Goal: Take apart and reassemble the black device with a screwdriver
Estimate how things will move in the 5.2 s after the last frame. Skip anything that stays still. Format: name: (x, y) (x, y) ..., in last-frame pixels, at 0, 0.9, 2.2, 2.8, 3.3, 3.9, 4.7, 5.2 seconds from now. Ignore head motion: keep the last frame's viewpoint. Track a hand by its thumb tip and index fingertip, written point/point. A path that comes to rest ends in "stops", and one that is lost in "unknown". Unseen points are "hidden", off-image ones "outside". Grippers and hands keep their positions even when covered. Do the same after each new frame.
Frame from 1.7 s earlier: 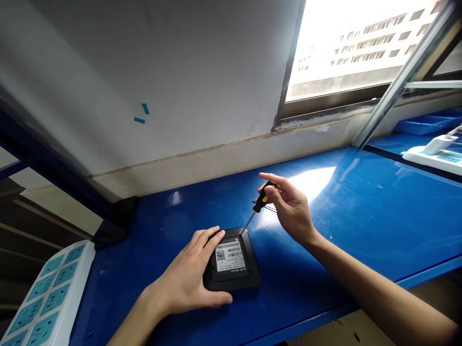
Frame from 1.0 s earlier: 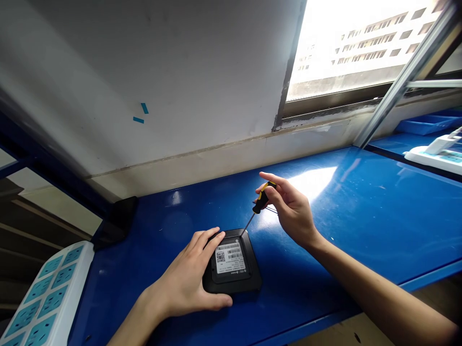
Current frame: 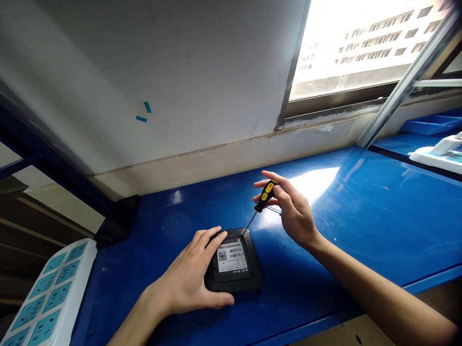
black and yellow screwdriver: (261, 204) (264, 206) (267, 203) (261, 215) (258, 217) stops
black device with white label: (234, 260) (233, 261) (231, 256) (229, 250) stops
left hand: (228, 302)/(229, 233) (229, 302)/(229, 233) (226, 297)/(227, 233) (225, 285)/(222, 227) unknown
right hand: (275, 184)/(261, 174) (264, 189)/(262, 182) (269, 187)/(274, 177) (261, 199)/(263, 187) (270, 196)/(259, 189) (269, 194)/(254, 188) (267, 194)/(252, 187) (264, 197)/(254, 189)

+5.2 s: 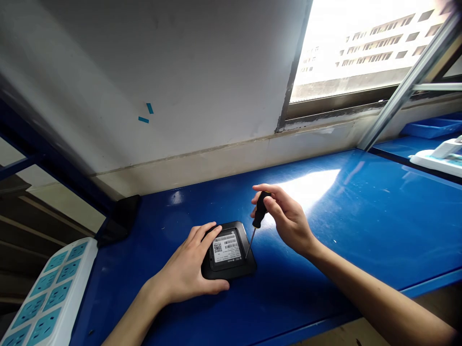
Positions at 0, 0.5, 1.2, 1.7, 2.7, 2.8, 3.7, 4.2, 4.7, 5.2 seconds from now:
black and yellow screwdriver: (258, 219) (259, 220) (260, 220) (260, 220) (257, 219) (258, 219) (255, 220) (259, 219) (246, 221) (243, 225)
right hand: (264, 198)/(254, 190) (256, 202)/(255, 192) (261, 198)/(255, 194) (257, 202)/(256, 194) (258, 200)/(252, 184) (256, 202)/(253, 186) (258, 201)/(249, 187) (256, 199)/(253, 185) (251, 206)/(250, 198) (247, 215)/(245, 203)

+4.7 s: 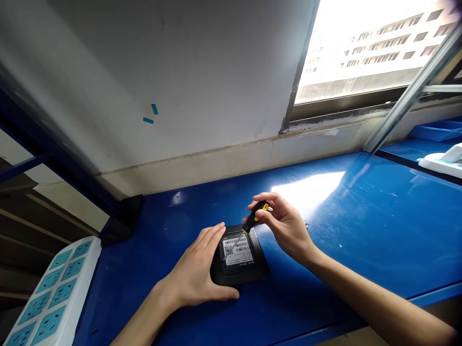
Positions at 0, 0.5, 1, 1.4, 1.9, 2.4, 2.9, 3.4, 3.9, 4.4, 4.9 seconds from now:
right hand: (255, 208)/(254, 200) (251, 217)/(250, 205) (255, 210)/(249, 201) (257, 210)/(246, 192) (260, 210)/(246, 194) (264, 210)/(247, 195) (253, 219)/(250, 203) (256, 213)/(246, 205) (252, 218)/(250, 200) (257, 214)/(249, 199) (262, 211)/(249, 194)

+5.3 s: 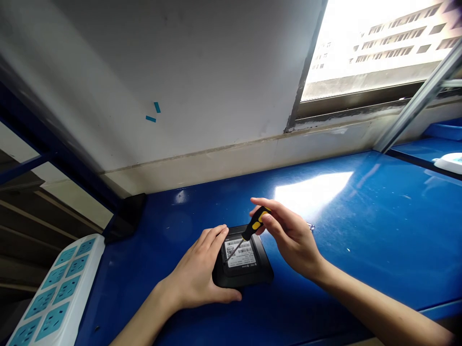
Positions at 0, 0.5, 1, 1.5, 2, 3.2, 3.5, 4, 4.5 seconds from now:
black and yellow screwdriver: (249, 232) (251, 233) (252, 232) (268, 209) (274, 204) stops
right hand: (262, 215)/(251, 202) (259, 218)/(252, 208) (257, 219)/(250, 207) (276, 195)/(277, 185) (281, 188)/(282, 180) (285, 188)/(280, 176) stops

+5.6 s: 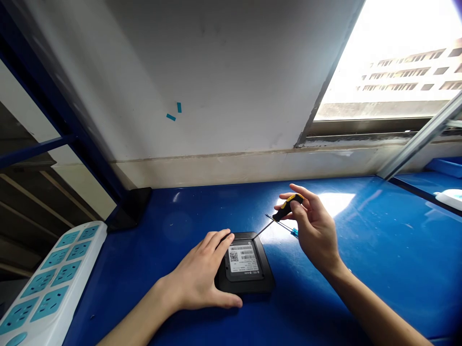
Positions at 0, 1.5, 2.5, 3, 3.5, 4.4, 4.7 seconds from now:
black and yellow screwdriver: (280, 214) (280, 215) (280, 213) (286, 214) (278, 227) (278, 229) (280, 231)
black device with white label: (245, 262) (244, 262) (244, 262) (241, 259) (237, 255) stops
left hand: (241, 311)/(239, 236) (241, 311)/(236, 235) (240, 311)/(236, 236) (236, 304)/(233, 234) (233, 295)/(229, 230) stops
right hand: (293, 200)/(289, 188) (292, 200)/(288, 189) (293, 200)/(289, 189) (300, 202)/(300, 188) (286, 210)/(284, 198) (288, 212)/(283, 201) (291, 211)/(284, 205)

